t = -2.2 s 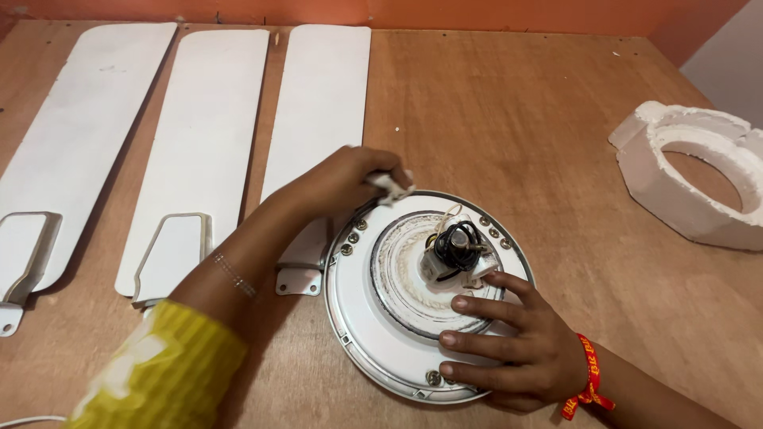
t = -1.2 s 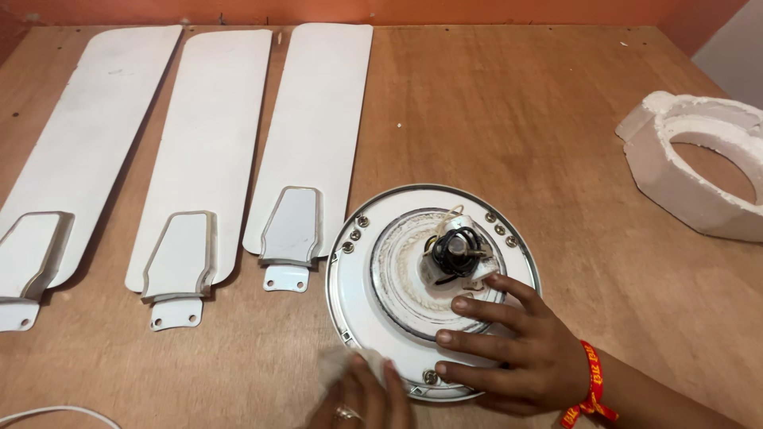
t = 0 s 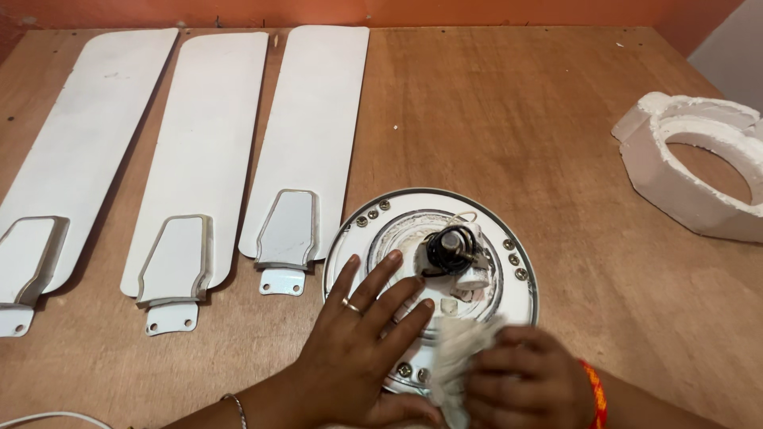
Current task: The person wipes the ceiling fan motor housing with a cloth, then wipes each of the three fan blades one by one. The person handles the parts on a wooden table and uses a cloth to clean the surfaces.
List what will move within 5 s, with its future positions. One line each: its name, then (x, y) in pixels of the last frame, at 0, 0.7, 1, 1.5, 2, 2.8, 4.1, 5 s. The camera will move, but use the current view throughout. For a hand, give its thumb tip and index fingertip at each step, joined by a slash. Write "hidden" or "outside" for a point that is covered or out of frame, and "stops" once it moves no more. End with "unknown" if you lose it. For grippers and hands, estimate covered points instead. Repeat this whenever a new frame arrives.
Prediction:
off-white cleaning cloth: (459, 357) (438, 200) (444, 194) (511, 298) (456, 378) (470, 207) (518, 238) (466, 200)
left hand: (437, 414)/(424, 304) (398, 364)/(414, 299) (410, 361)/(413, 292) (407, 372)/(415, 306) (404, 356)/(418, 302) (406, 349)/(419, 296) (398, 346)/(407, 294) (397, 344)/(412, 301)
right hand: (478, 408)/(479, 395) (454, 214)/(432, 197) (462, 208)/(439, 188) (513, 321)/(517, 293) (455, 390)/(456, 372) (480, 210)/(465, 198) (511, 299)/(509, 283) (466, 204)/(462, 193)

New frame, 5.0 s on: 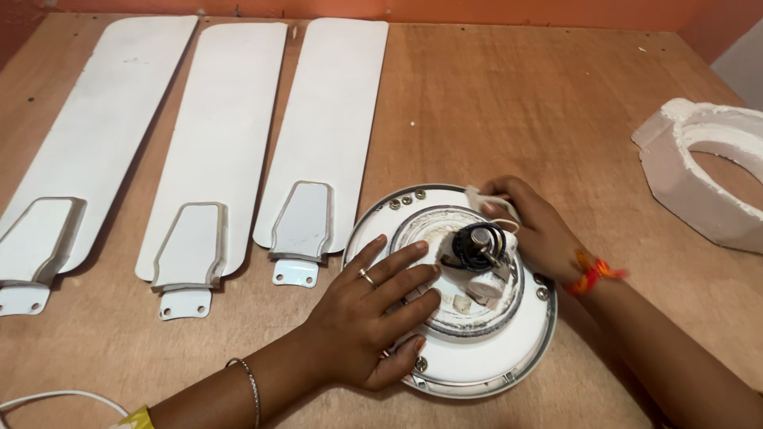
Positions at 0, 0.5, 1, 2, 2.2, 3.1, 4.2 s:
off-white cleaning cloth: (485, 201) (542, 310) (442, 366) (481, 217) (500, 296) (507, 329) (411, 185)
left hand: (416, 341)/(433, 300) (417, 343)/(428, 299) (414, 344)/(429, 291) (421, 340)/(432, 281) (428, 354)/(436, 285) (430, 380)/(433, 288) (435, 376)/(441, 277)
right hand: (486, 205)/(481, 195) (530, 360)/(545, 310) (441, 399)/(434, 357) (505, 242)/(489, 223) (510, 306)/(508, 285) (415, 381)/(401, 330) (431, 214)/(400, 200)

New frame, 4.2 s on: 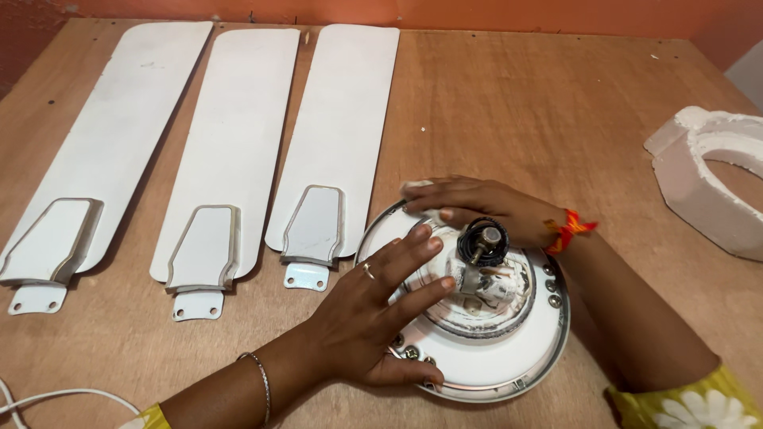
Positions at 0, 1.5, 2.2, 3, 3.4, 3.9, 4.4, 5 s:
off-white cleaning cloth: (420, 191) (474, 390) (440, 226) (482, 214) (439, 276) (443, 219) (409, 245) (382, 246)
left hand: (442, 382)/(448, 282) (436, 397)/(424, 382) (383, 266)/(404, 232) (456, 354)/(456, 224) (431, 396)/(435, 316) (423, 258)/(436, 215) (367, 282)/(385, 241) (349, 278)/(364, 239)
right hand: (439, 220)/(408, 206) (523, 301)/(535, 262) (492, 321)/(495, 258) (487, 321)/(496, 265) (486, 322)/(491, 268) (488, 319)/(491, 265) (487, 323)/(495, 262) (459, 402)/(430, 335)

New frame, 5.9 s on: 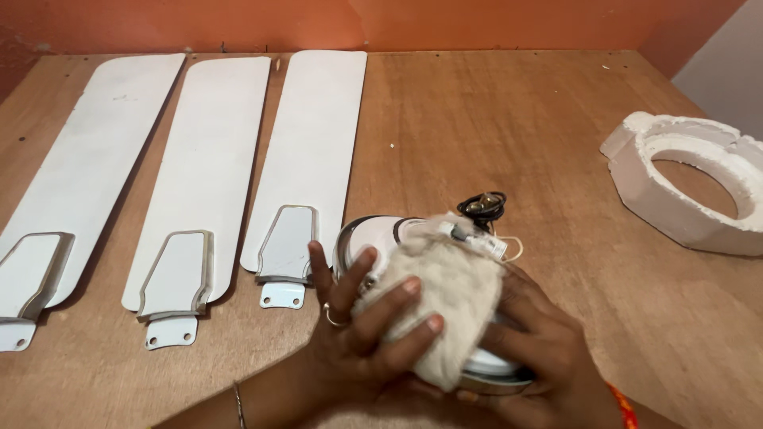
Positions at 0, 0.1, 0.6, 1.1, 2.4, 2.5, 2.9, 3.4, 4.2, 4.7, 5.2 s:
round white ceiling fan motor housing: (435, 300) (452, 297) (518, 198) (500, 217) (510, 194) (507, 198) (534, 199) (522, 200) (516, 202) (532, 191) (504, 201)
off-white cleaning cloth: (444, 300) (475, 291) (578, 212) (616, 321) (613, 261) (609, 315) (484, 113) (412, 178) (499, 220) (585, 279) (599, 288)
left hand: (448, 370)/(439, 317) (474, 337)/(471, 319) (540, 274)/(552, 239) (541, 309)/(569, 289) (540, 314)/(591, 285) (526, 306)/(587, 296) (486, 198)/(489, 130) (420, 187)/(399, 157) (490, 282)/(504, 220) (503, 309)/(562, 287) (546, 309)/(579, 276)
right hand: (459, 384)/(450, 315) (484, 386)/(471, 312) (635, 201)/(568, 189) (653, 238)/(537, 202) (628, 205)/(590, 215) (626, 200)/(577, 210) (638, 183)/(572, 172) (637, 190)/(575, 176) (638, 197)/(576, 181) (641, 180)/(589, 209) (647, 218)/(558, 216)

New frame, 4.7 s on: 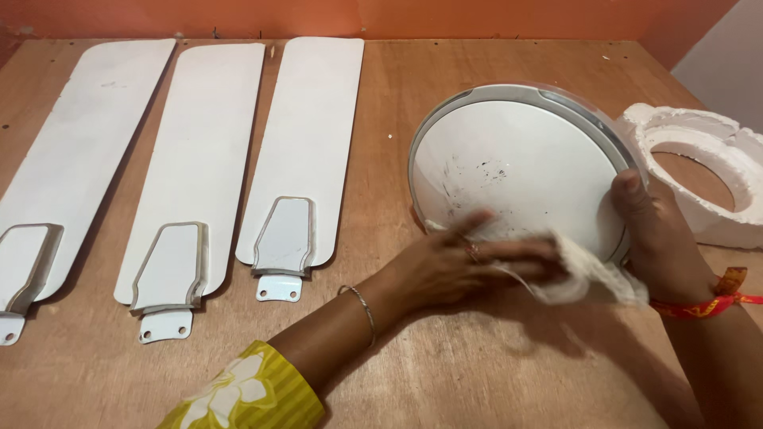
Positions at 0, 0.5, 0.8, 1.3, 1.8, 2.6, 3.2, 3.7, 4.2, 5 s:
round white ceiling fan motor housing: (526, 185) (498, 194) (521, 202) (546, 181) (544, 196) (404, 324) (454, 252) (561, 171) (578, 158) (567, 155)
off-white cleaning cloth: (578, 272) (591, 280) (527, 121) (472, 244) (469, 131) (343, 248) (356, 275) (326, 233) (314, 242) (385, 390)
white fan blade: (303, 160) (303, 160) (303, 160) (303, 160) (303, 160) (303, 160) (303, 160) (303, 160) (307, 158) (357, 242)
left hand: (497, 302)/(555, 280) (539, 302)/(571, 268) (505, 220)/(486, 137) (510, 264)/(453, 210) (501, 208)/(461, 118) (295, 207)/(339, 224) (329, 247)/(357, 271) (338, 244)/(323, 223) (308, 221)/(304, 211) (378, 338)/(375, 342)
right hand: (633, 172)/(583, 202) (639, 210)/(552, 209) (619, 216)/(578, 202) (634, 168)/(594, 184) (585, 210)/(586, 183) (444, 364)/(413, 322) (441, 314)/(428, 252) (519, 211)/(527, 158) (515, 200)/(545, 150) (397, 386)/(376, 326)

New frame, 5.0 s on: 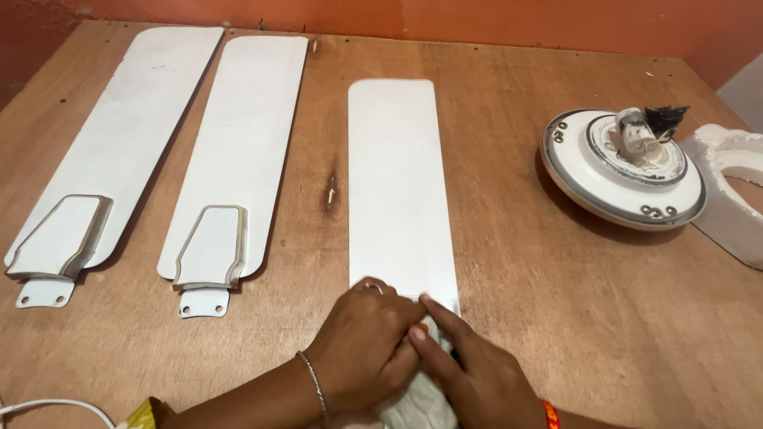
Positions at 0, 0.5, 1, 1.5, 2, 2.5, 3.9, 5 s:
off-white cleaning cloth: (420, 387) (457, 296) (402, 238) (390, 200) (379, 150) (428, 186) (386, 255) (366, 347)
white fan blade: (403, 238) (410, 272) (408, 270) (409, 276) (409, 278) (409, 281) (402, 247) (403, 276)
left hand: (417, 335)/(411, 339) (420, 287)/(394, 226) (413, 275)/(390, 219) (443, 341)/(441, 316) (461, 421)/(484, 386) outside/(475, 407) (359, 223)/(358, 195) (360, 227)/(392, 231)
right hand: (428, 385)/(415, 323) (450, 324)/(433, 265) (396, 276)/(395, 236) (401, 230)/(382, 197) (386, 174)/(371, 150) (415, 213)/(423, 199) (398, 277)/(376, 267) (385, 390)/(356, 382)

